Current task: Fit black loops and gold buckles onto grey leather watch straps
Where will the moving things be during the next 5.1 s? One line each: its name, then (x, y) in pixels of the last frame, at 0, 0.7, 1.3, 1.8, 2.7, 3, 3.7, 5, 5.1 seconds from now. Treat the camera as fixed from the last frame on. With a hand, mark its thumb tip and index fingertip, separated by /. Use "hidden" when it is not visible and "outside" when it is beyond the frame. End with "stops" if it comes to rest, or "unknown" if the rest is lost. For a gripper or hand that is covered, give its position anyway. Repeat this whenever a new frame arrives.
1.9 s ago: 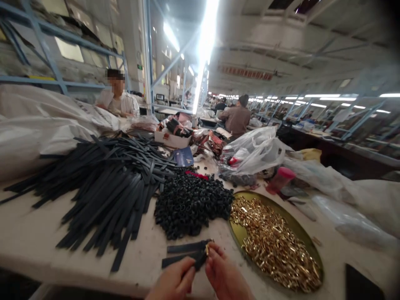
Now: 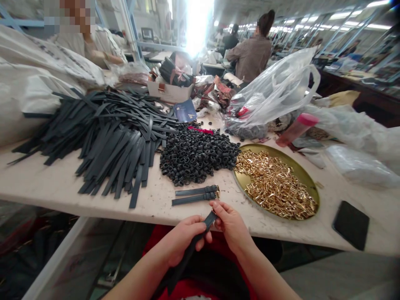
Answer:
grey leather watch strap: (196, 242) (211, 218) (211, 217) (213, 220) (213, 213) (213, 215) (203, 197) (207, 215) (205, 217)
gold buckle: (216, 218) (212, 220) (208, 220) (211, 225) (211, 218) (209, 217) hidden hidden hidden
black loop: hidden hidden hidden hidden hidden hidden (220, 178) (213, 208) (211, 211)
left hand: (209, 227)/(211, 231) (215, 219)/(210, 228) (212, 220)/(207, 229) (213, 222)/(207, 231) (213, 217)/(209, 225) (213, 217)/(209, 226) (206, 201)/(205, 204) (210, 215)/(216, 223) (209, 216)/(215, 224)
right hand: (215, 203)/(212, 205) (217, 209)/(211, 213) (212, 219)/(211, 217) (211, 230)/(211, 221) (215, 213)/(213, 216) (216, 217)/(214, 218) (217, 179)/(217, 185) (218, 207)/(210, 200) (214, 210)/(207, 201)

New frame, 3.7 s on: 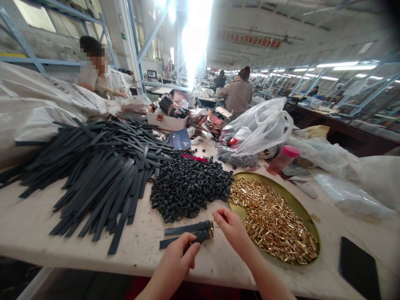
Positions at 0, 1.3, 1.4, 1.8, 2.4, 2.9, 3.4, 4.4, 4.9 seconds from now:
grey leather watch strap: (196, 240) (200, 270) (197, 273) (194, 259) (192, 276) (203, 298) (204, 285) (205, 274) (208, 290)
gold buckle: hidden hidden hidden (200, 251) (206, 265) (224, 279) (220, 272) (223, 273) (224, 282)
black loop: (215, 216) (207, 254) (205, 258) (203, 254) (204, 275) (210, 287) (209, 279) (209, 275) (211, 284)
left hand: (199, 246)/(199, 248) (203, 268)/(210, 280) (202, 270)/(209, 280) (197, 260)/(201, 250) (202, 274)/(197, 274) outside/(209, 299) (208, 299)/(211, 293) (206, 283)/outside outside
right hand: (212, 217)/(211, 223) (212, 257)/(203, 245) (208, 260)/(201, 245) (206, 250)/(202, 251) (206, 275)/(206, 277) (212, 279)/(212, 278) (212, 268)/(210, 274) (213, 270)/(208, 271) (215, 279)/(210, 279)

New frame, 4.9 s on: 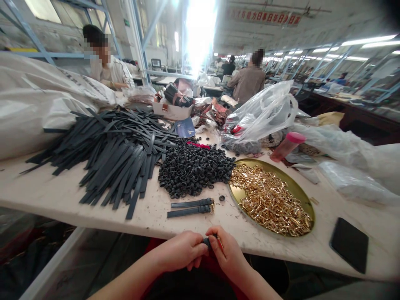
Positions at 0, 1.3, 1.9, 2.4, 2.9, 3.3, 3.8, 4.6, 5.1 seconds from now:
grey leather watch strap: (205, 242) (195, 213) (183, 209) stops
gold buckle: (220, 242) (210, 214) stops
black loop: (209, 242) (203, 216) (204, 213) stops
black loop: (222, 198) (222, 198) (222, 198) (221, 199) (216, 209) (209, 217) hidden hidden hidden
grey leather watch strap: hidden hidden (128, 210) (164, 238) (201, 231) (207, 217) (206, 213) (199, 208) (200, 202)
gold buckle: hidden hidden hidden hidden hidden hidden (234, 186) (208, 201) (208, 205)
left hand: (205, 249)/(204, 263) (200, 223)/(197, 223) (139, 184)/(138, 187) (165, 208)/(162, 211) (213, 224)/(215, 218) (208, 221)/(210, 230) (205, 217)/(206, 225) (208, 202)/(205, 209) (200, 205)/(199, 215)
right hand: (211, 236)/(208, 238) (208, 216)/(210, 209) (200, 215)/(198, 201) (224, 199)/(220, 194) (216, 203)/(213, 207) (210, 211)/(209, 215) (231, 191)/(228, 194) (207, 208)/(209, 211) (209, 206)/(209, 197)

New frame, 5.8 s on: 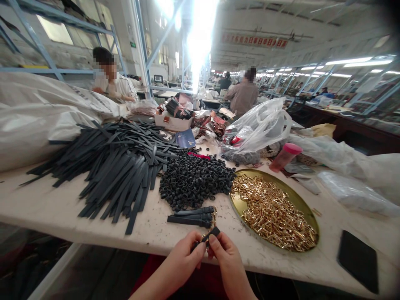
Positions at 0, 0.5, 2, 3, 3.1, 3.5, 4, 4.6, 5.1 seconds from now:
grey leather watch strap: (208, 239) (210, 241) (213, 256) (209, 244) (209, 243) (196, 224) (203, 216) (207, 241) (204, 247)
gold buckle: (206, 242) (206, 242) (204, 255) (204, 245) (206, 246) (206, 243) (206, 240) (205, 236) (205, 243)
black loop: hidden hidden hidden hidden hidden (215, 197) (213, 213) (214, 233) (210, 247)
left hand: (206, 245)/(207, 250) (209, 246)/(207, 255) (207, 258)/(205, 272) (207, 248)/(203, 255) (207, 248)/(203, 254) (201, 226)/(200, 232) (206, 219)/(207, 227) (211, 246)/(214, 240) (207, 246)/(203, 233)
right hand: (208, 238)/(206, 242) (212, 238)/(210, 249) (210, 258)/(213, 262) (208, 245)/(212, 248) (207, 243)/(212, 247) (214, 201)/(213, 202) (213, 214)/(217, 217) (215, 238)/(213, 235) (210, 238)/(206, 241)

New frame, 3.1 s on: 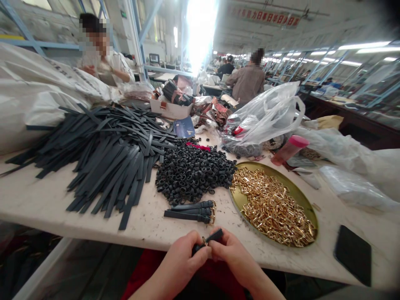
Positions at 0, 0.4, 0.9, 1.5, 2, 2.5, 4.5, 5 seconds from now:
grey leather watch strap: (208, 241) (194, 221) (202, 213) (206, 239) (202, 245) (200, 241) (185, 210) (185, 210)
gold buckle: (204, 242) (204, 240) (204, 237) (204, 233) (204, 239) (214, 230) (212, 211) (212, 211)
black loop: hidden (214, 191) (212, 208) (213, 229) (208, 244) (208, 237) (207, 209) (207, 209)
grey leather watch strap: hidden hidden hidden hidden hidden hidden (134, 200) (192, 272)
left hand: (206, 247)/(201, 253) (200, 223)/(199, 230) (206, 218)/(206, 225) (211, 247)/(214, 240) (206, 246)/(201, 231) (206, 247)/(206, 244) (155, 172)/(150, 172) (170, 299)/outside
right hand: (206, 243)/(211, 245) (214, 195)/(212, 196) (213, 212)/(217, 214) (216, 239)/(213, 235) (209, 239)/(205, 240) (212, 231)/(215, 239) unknown

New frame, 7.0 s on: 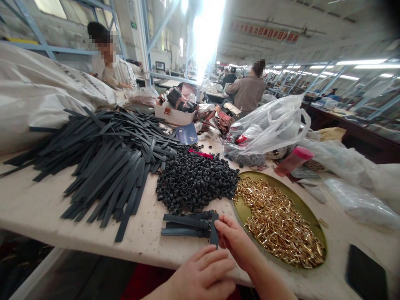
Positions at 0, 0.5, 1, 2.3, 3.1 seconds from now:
grey leather watch strap: (214, 237) (198, 230) (199, 261) (212, 242) (209, 235)
black loop: hidden (227, 191) (224, 198) (217, 237) hidden
left hand: (223, 287)/(238, 288) (204, 225)/(206, 234) (208, 247)/(213, 248) (207, 244)/(206, 258) (208, 239)/(209, 242)
right hand: (215, 221)/(217, 227) (226, 194)/(224, 193) (224, 200)/(222, 197) (220, 237)/(218, 237) (251, 203)/(245, 205)

